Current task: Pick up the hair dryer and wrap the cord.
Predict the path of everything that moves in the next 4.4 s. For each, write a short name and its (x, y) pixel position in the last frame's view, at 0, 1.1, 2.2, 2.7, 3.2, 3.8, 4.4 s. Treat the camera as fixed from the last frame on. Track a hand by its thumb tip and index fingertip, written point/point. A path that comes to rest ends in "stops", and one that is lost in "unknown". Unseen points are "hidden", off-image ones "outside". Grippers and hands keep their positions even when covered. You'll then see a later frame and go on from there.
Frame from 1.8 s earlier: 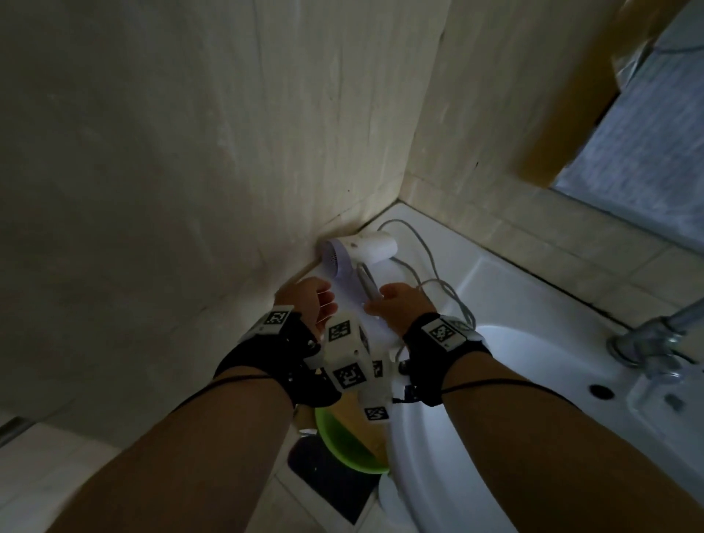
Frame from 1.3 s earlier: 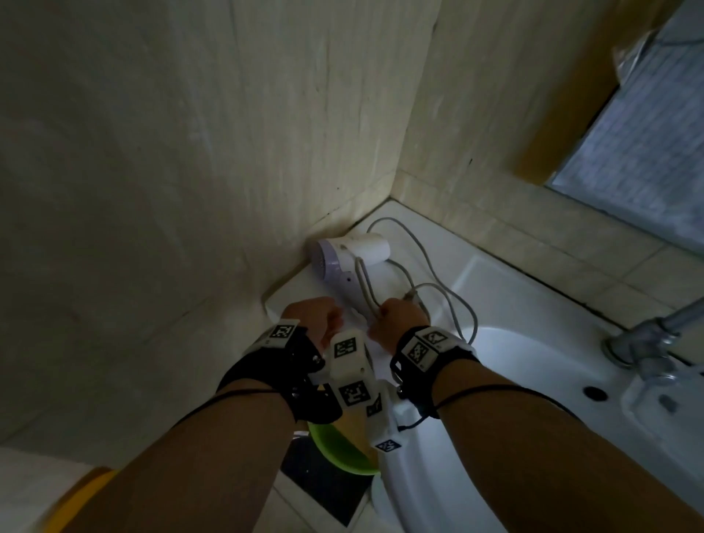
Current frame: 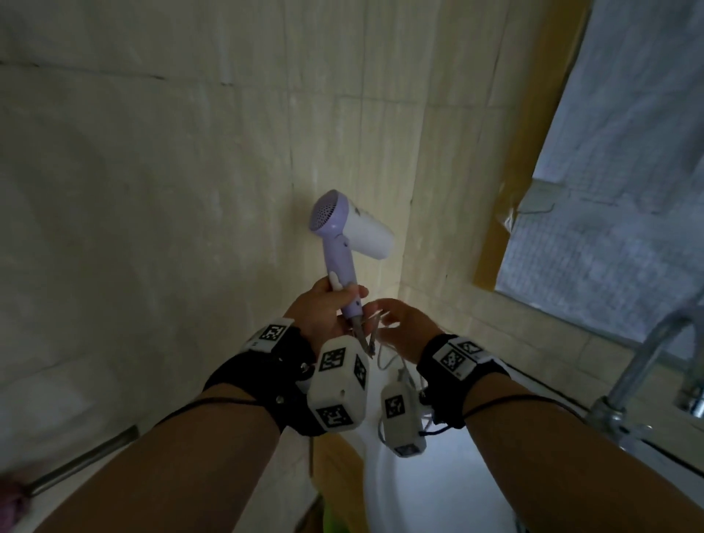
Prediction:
purple and white hair dryer: (344, 234) (382, 264) (414, 289) (399, 229) (399, 281) (426, 298) (428, 302)
left hand: (354, 287)/(360, 288) (361, 309)/(349, 300) (353, 308)/(348, 300) (362, 265)/(355, 263) (359, 295)/(353, 278) (372, 316)/(371, 291) (363, 325)/(372, 296)
right hand: (377, 331)/(369, 310) (399, 260)/(411, 250) (448, 263)/(447, 276) (421, 296)/(422, 314) (432, 267)/(433, 275) (442, 253)/(440, 253) (449, 282)/(441, 287)

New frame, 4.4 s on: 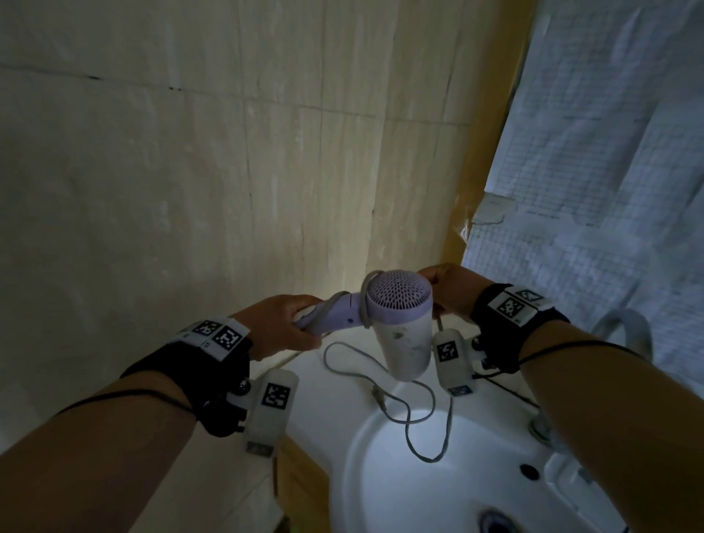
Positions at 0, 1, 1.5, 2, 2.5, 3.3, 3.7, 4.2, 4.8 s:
purple and white hair dryer: (391, 313) (350, 234) (352, 277) (367, 322) (389, 335) (404, 305) (390, 281) (386, 223) (380, 222)
left hand: (325, 340)/(334, 310) (319, 282)/(315, 276) (311, 305)/(298, 282) (319, 319)/(317, 304) (310, 316)/(340, 305) (314, 318)/(342, 313) (305, 314)/(328, 308) (338, 288)/(345, 276) (350, 271)/(342, 268)
right hand: (410, 292)/(402, 298) (387, 295)/(382, 312) (383, 289)/(385, 296) (373, 284)/(367, 285) (399, 289)/(405, 284) (410, 285)/(393, 276) (397, 298)/(392, 291) (392, 289)/(385, 290) (389, 293)/(378, 289)

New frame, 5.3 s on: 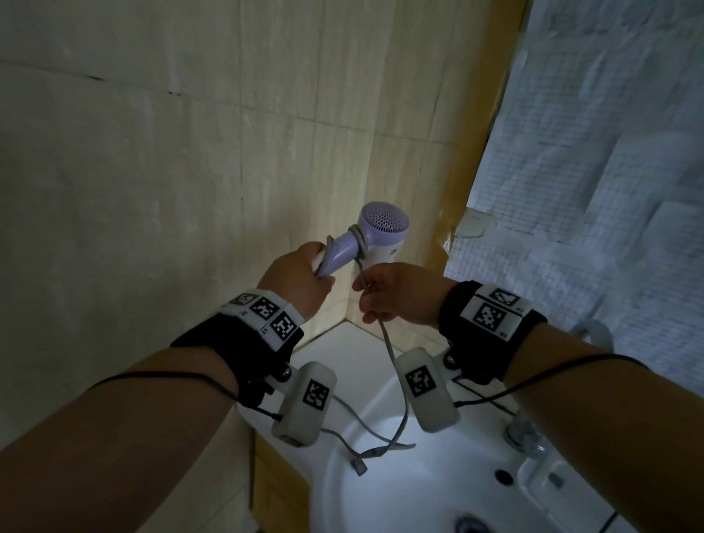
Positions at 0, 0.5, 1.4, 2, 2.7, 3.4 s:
purple and white hair dryer: (372, 236) (374, 246) (348, 290) (393, 294) (365, 194) (336, 253)
left hand: (331, 270)/(325, 249) (326, 270)/(328, 250) (297, 277)/(313, 265) (315, 298)/(339, 258) (329, 243)/(324, 230) (297, 279)/(289, 248)
right hand: (360, 301)/(350, 293) (369, 308)/(366, 306) (401, 253)/(398, 258) (420, 260)/(415, 266) (369, 292)/(366, 306) (347, 282)/(343, 285)

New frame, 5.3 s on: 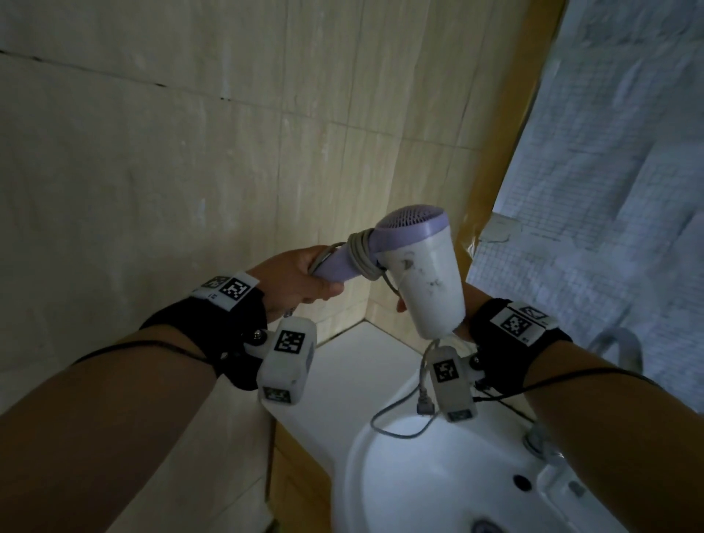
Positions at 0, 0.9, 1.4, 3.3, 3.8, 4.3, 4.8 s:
purple and white hair dryer: (407, 259) (375, 256) (363, 267) (421, 220) (379, 214) (350, 273) (376, 321)
left hand: (351, 291)/(348, 263) (334, 266)/(340, 221) (321, 272)/(333, 231) (351, 265)/(358, 223) (344, 245)/(322, 211) (334, 279)/(337, 267) (334, 292)/(354, 282)
right hand: (403, 300)/(400, 303) (387, 283)/(393, 291) (382, 316)/(395, 309) (408, 283)/(401, 288) (366, 297)/(358, 296) (353, 276)/(353, 276) (375, 282)/(395, 281)

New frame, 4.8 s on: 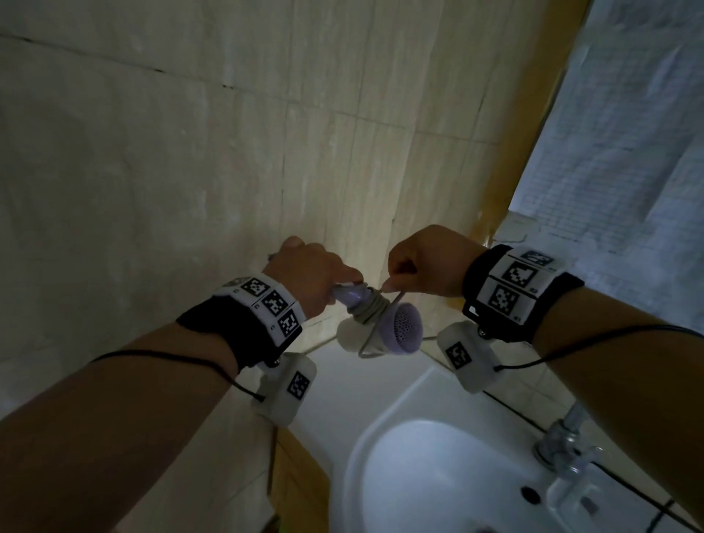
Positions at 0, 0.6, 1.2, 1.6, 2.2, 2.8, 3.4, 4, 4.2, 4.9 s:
purple and white hair dryer: (380, 323) (393, 337) (413, 333) (377, 313) (372, 258) (372, 249) (410, 256) (451, 260) (436, 256) (384, 253)
left hand: (337, 291)/(358, 281) (333, 299)/(370, 279) (370, 315)/(376, 294) (348, 279)/(334, 287) (326, 249)/(327, 281) (328, 250)/(325, 261) (362, 249)/(332, 247) (392, 245)/(388, 308) (378, 238)/(380, 288) (345, 251)/(335, 275)
right hand: (380, 282)/(401, 281) (415, 239)/(436, 254) (440, 227)/(467, 256) (465, 203)/(482, 245) (431, 289)/(474, 297) (393, 317)/(420, 326) (378, 328)/(392, 279) (366, 317)/(369, 321) (379, 288)/(378, 307) (384, 292)/(386, 311)

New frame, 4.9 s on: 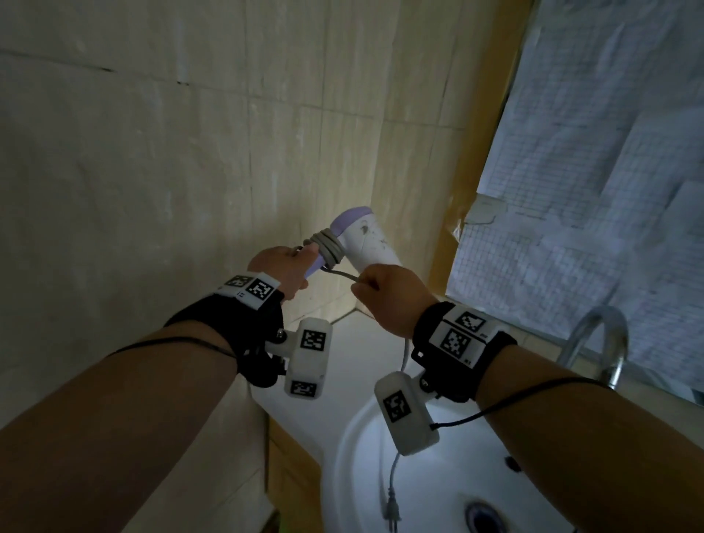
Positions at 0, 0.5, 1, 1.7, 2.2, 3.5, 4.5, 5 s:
purple and white hair dryer: (354, 242) (364, 293) (363, 324) (359, 317) (363, 298) (349, 300) (377, 351) (375, 340)
left hand: (316, 242)/(309, 267) (343, 290)/(317, 287) (331, 299)/(319, 294) (331, 309)/(337, 237) (322, 285)/(315, 220) (334, 294)/(314, 259) (346, 320)/(352, 288) (329, 313)/(356, 257)
right hand: (356, 280)/(360, 298) (354, 264)/(357, 263) (371, 262)/(377, 262) (357, 247)/(367, 261) (388, 259)/(394, 271) (334, 265)/(333, 258) (372, 227)/(385, 228) (387, 259)/(393, 266)

